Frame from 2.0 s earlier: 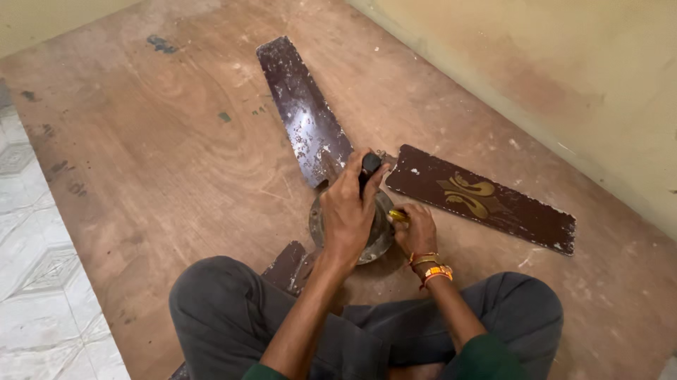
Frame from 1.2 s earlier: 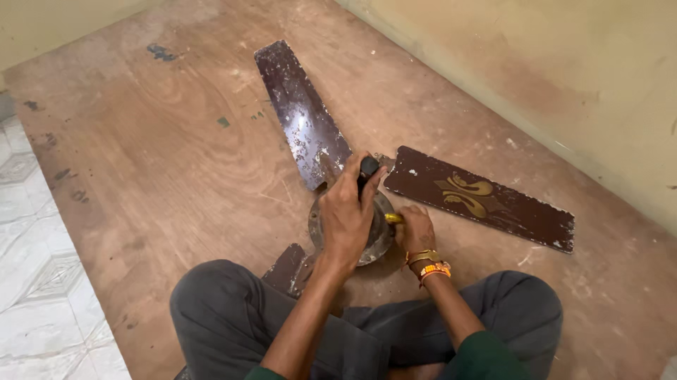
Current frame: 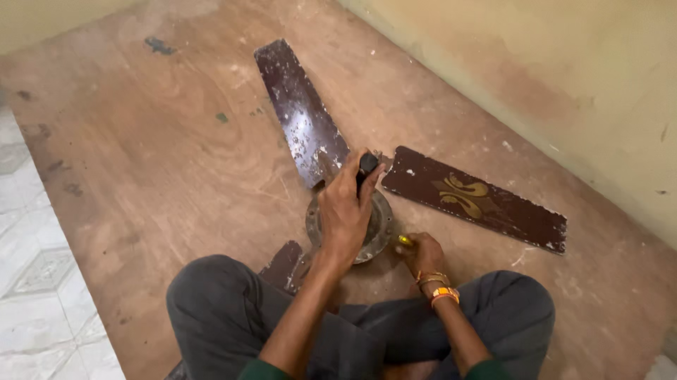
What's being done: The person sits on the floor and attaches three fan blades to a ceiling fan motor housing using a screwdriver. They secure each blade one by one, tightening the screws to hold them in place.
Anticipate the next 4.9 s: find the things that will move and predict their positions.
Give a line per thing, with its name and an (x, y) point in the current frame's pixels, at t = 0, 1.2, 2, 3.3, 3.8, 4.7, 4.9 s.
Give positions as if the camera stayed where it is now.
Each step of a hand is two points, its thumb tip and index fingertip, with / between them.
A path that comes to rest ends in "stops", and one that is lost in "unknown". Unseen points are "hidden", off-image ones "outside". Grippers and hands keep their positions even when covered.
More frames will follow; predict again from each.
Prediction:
yellow screwdriver: (405, 242) (391, 230) (386, 231) (383, 232) (388, 230) (391, 238) (390, 247)
right hand: (403, 241)/(406, 237) (396, 235)/(396, 227) (400, 239)/(386, 226) (394, 238)/(384, 227) (395, 234)/(390, 226) (402, 245)/(384, 228) (391, 247)/(382, 234)

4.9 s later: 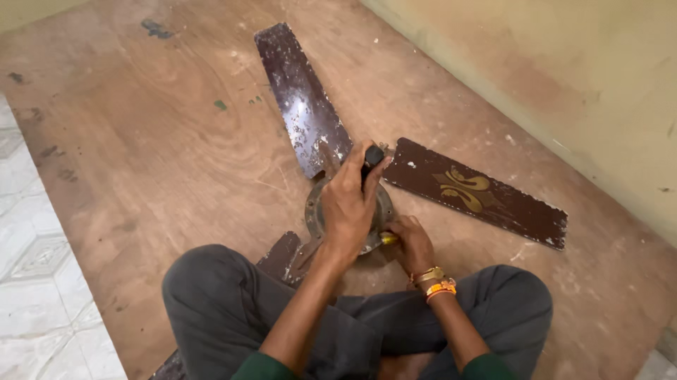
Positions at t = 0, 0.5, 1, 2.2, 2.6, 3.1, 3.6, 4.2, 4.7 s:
yellow screwdriver: (389, 239) (411, 238) (422, 239) (430, 263) stops
brown fan blade with gold motif: (474, 192) (474, 192) (474, 192) (474, 192) (474, 192) (474, 190) (482, 192) (506, 234) (494, 230)
ceiling fan motor with downrod and attached blades: (348, 214) (346, 212) (349, 211) (359, 226) (360, 223) (352, 211) (359, 206) (347, 211) (353, 214)
left hand: (382, 163)/(367, 139) (375, 157)/(358, 133) (370, 161)/(355, 140) (368, 201)/(349, 158) (369, 194)/(358, 157) (357, 182)/(355, 148) (354, 180)/(357, 141) (362, 180)/(365, 141) (365, 181)/(372, 139)
right hand: (391, 239)/(382, 226) (410, 245)/(411, 236) (426, 251)/(430, 238) (406, 294)/(412, 293) (407, 294)/(410, 293) (448, 222)/(458, 185) (460, 216)/(461, 185) (500, 202)/(505, 198) (481, 212)/(485, 206)

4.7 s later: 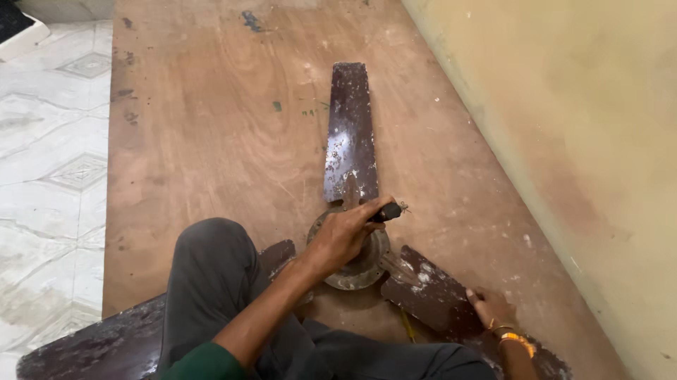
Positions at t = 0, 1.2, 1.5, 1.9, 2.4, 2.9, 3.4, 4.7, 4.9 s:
brown fan blade with gold motif: (471, 313) (442, 311) (442, 311) (457, 316) (461, 316) (462, 316) (461, 314) (465, 309) (465, 309)
ceiling fan motor with downrod and attached blades: (349, 248) (327, 245) (330, 242) (334, 246) (336, 245) (335, 240) (336, 240) (344, 237) (345, 237)
left hand: (371, 225)/(390, 194) (356, 222)/(377, 191) (353, 221)/(379, 191) (364, 218)/(376, 189) (354, 214)/(362, 182) (360, 220)/(379, 193) (359, 220)/(378, 198) (361, 220)/(381, 195) (364, 223)/(381, 195)
right hand: (468, 291)/(475, 288) (371, 313)/(375, 293) (372, 306)/(379, 300) (406, 294)/(404, 295) (403, 298)/(400, 301) (404, 299)/(400, 306) (404, 300)/(404, 307) (372, 310)/(369, 309) (371, 312)/(370, 311)

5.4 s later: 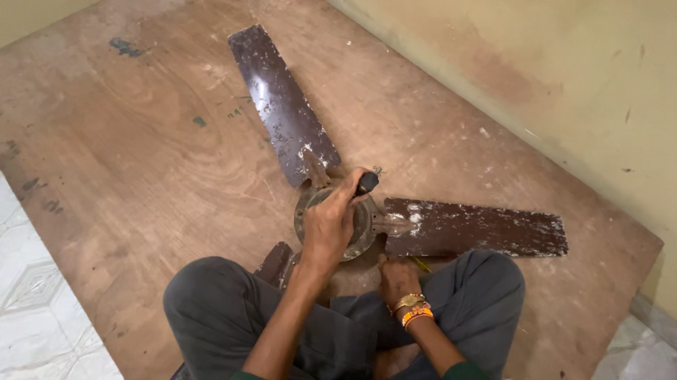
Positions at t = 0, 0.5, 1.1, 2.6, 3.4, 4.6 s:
ceiling fan motor with downrod and attached blades: (336, 221) (335, 219) (333, 222) (324, 218) (325, 219) (319, 214)
left hand: (350, 201)/(358, 167) (351, 199)/(358, 166) (349, 202)/(353, 169) (344, 203)/(357, 170) (344, 203)/(355, 167) (358, 207)/(371, 172)
right hand: (388, 275)/(385, 267) (384, 275)/(379, 268) (383, 229)/(382, 225) (379, 225)/(377, 223) (384, 232)/(375, 222) (367, 222)/(375, 215)

